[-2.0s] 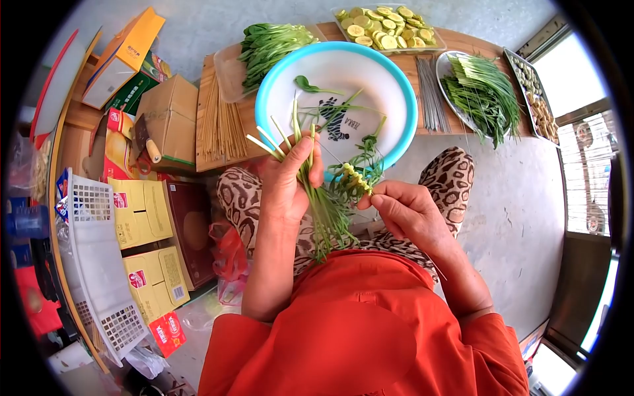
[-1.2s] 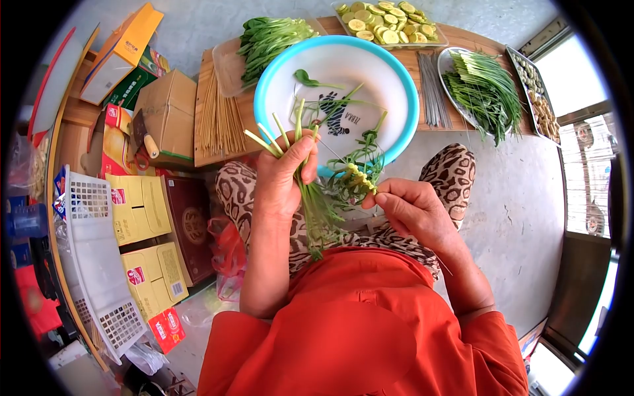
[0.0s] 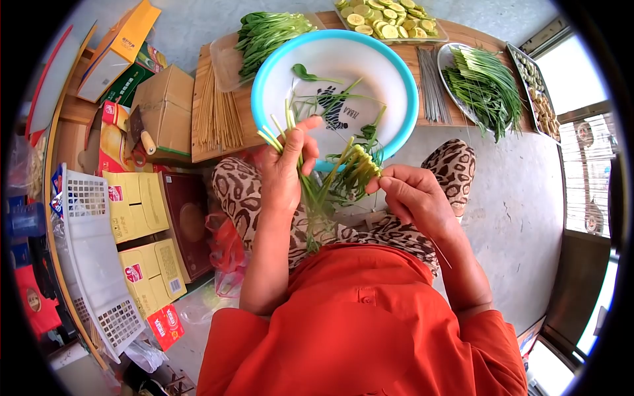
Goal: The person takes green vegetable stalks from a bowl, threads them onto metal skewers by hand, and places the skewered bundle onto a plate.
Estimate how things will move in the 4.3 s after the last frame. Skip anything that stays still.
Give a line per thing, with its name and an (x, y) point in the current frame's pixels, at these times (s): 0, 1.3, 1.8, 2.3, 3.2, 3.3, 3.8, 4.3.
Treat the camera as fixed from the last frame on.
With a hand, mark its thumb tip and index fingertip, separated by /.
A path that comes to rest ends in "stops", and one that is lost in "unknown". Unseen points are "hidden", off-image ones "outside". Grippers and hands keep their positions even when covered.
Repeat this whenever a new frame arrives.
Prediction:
metal skewer with threaded greens: (367, 161) (360, 168) (360, 168) (359, 168) (353, 164) (352, 160) (359, 158) (349, 166)
bunch of green vegetable stalks: (300, 170) (304, 170) (296, 158) (297, 158) (312, 172) (313, 170) (292, 168) (297, 167)
left hand: (300, 128)/(316, 123) (314, 133)/(315, 130) (315, 134)/(312, 132) (316, 134)/(308, 132) (325, 146)/(316, 141) (329, 146)/(321, 141) (292, 128)/(303, 120) (303, 130)/(316, 126)
right hand: (385, 179)/(372, 193) (379, 185)/(368, 200) (379, 185)/(368, 200) (379, 185)/(367, 200) (373, 181)/(359, 197) (372, 178)/(359, 193) (379, 179)/(366, 192) (370, 183)/(359, 196)

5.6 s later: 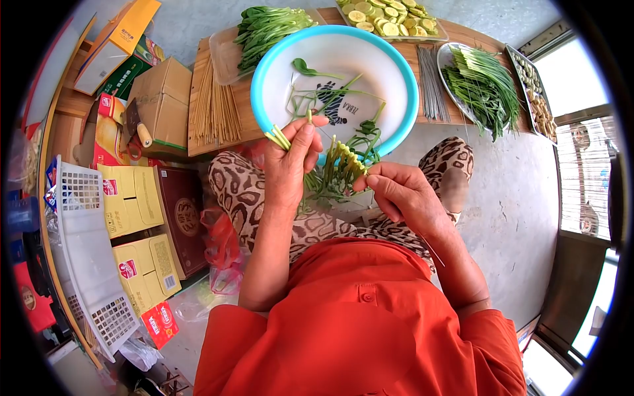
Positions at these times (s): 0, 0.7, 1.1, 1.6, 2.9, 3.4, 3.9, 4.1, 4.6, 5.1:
metal skewer with threaded greens: (352, 159) (358, 164) (356, 154) (359, 150) (353, 155) (352, 155) (351, 154) (351, 148) (355, 146) (347, 154)
bunch of green vegetable stalks: (299, 160) (289, 156) (300, 155) (297, 159) (299, 162) (296, 152) (302, 149) (311, 152) (286, 149) (299, 158)
left hand: (308, 124)/(323, 122) (313, 135)/(325, 140) (326, 139)/(335, 136) (285, 122)/(307, 117) (310, 126)/(319, 119) (310, 127)/(315, 122) (316, 133)/(318, 125) (325, 140)/(326, 129) (290, 124)/(297, 111) (300, 126)/(311, 123)

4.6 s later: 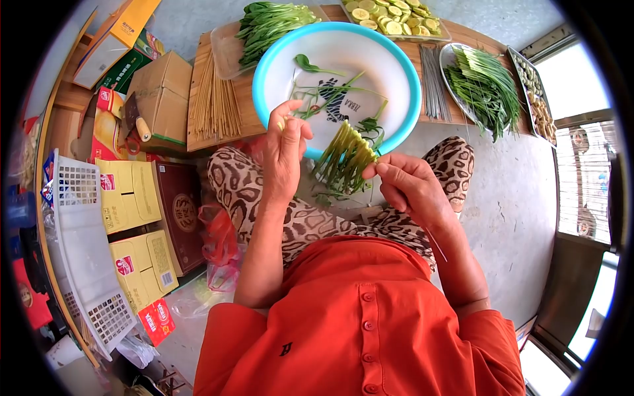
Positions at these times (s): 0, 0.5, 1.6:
metal skewer with threaded greens: (361, 143) (352, 150) (350, 152)
bunch of green vegetable stalks: (290, 144) (303, 154) (304, 157)
left hand: (295, 118)/(302, 105) (304, 121)/(316, 118) (310, 123)/(320, 117)
right hand: (383, 164)/(368, 177) (377, 170)/(363, 185) (373, 172)/(360, 187)

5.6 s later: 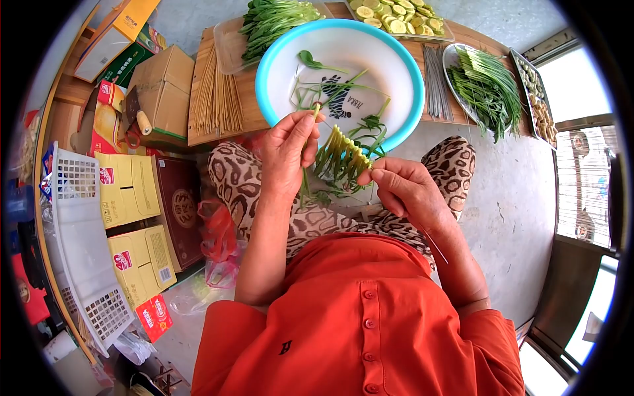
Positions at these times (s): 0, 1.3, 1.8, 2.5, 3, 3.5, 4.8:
metal skewer with threaded greens: (353, 149) (374, 168) (399, 194) (438, 184) (423, 168) (437, 151) (364, 134)
bunch of green vegetable stalks: (306, 153) (325, 168) hidden hidden hidden hidden hidden
pair of thin green stalks: (337, 88) (337, 88) (337, 88) (337, 88) (337, 84) (295, 66) (314, 132)
left hand: (308, 116)/(320, 117) (338, 140)/(345, 137) (357, 160)/(363, 160) (380, 95)/(384, 92) (361, 78)/(360, 75) (302, 25)/(300, 20) (314, 96)/(326, 92)
right hand: (378, 171)/(364, 185) (403, 197)/(386, 211) (427, 218)/(412, 232) (463, 207)/(449, 217) (447, 189)/(432, 199) (464, 186)/(447, 198) (397, 165)/(378, 181)

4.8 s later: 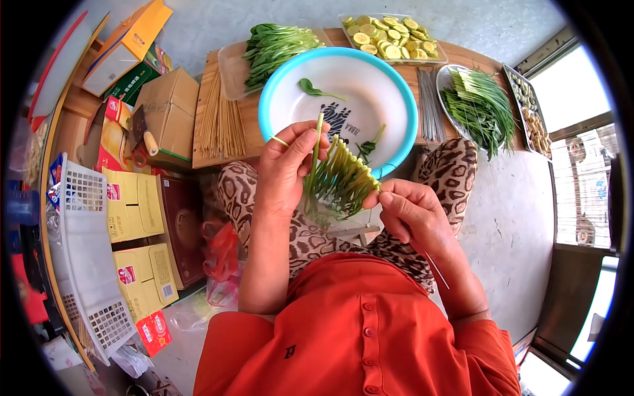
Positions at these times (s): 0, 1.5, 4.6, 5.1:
pair of thin green stalks: (312, 163) (315, 178) (330, 176) (327, 177)
left hand: (313, 131)/(323, 126) (334, 152)/(340, 147) (330, 135)/(337, 135) (331, 137)/(339, 137)

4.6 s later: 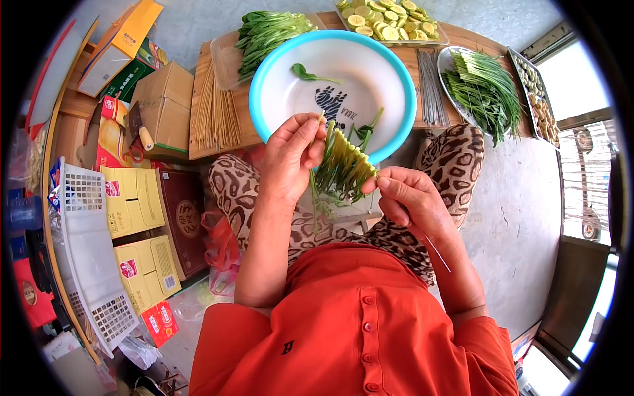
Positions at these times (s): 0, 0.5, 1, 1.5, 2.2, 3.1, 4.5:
metal skewer with threaded greens: hidden hidden (352, 153) (350, 157) (356, 156) (351, 131) (476, 75)
left hand: (311, 121)/(320, 120) (313, 123)/(321, 122) (313, 126)/(319, 124) (319, 133)/(324, 129) (340, 139)/(339, 139) (355, 144)/(361, 134) (343, 206)/(346, 201)

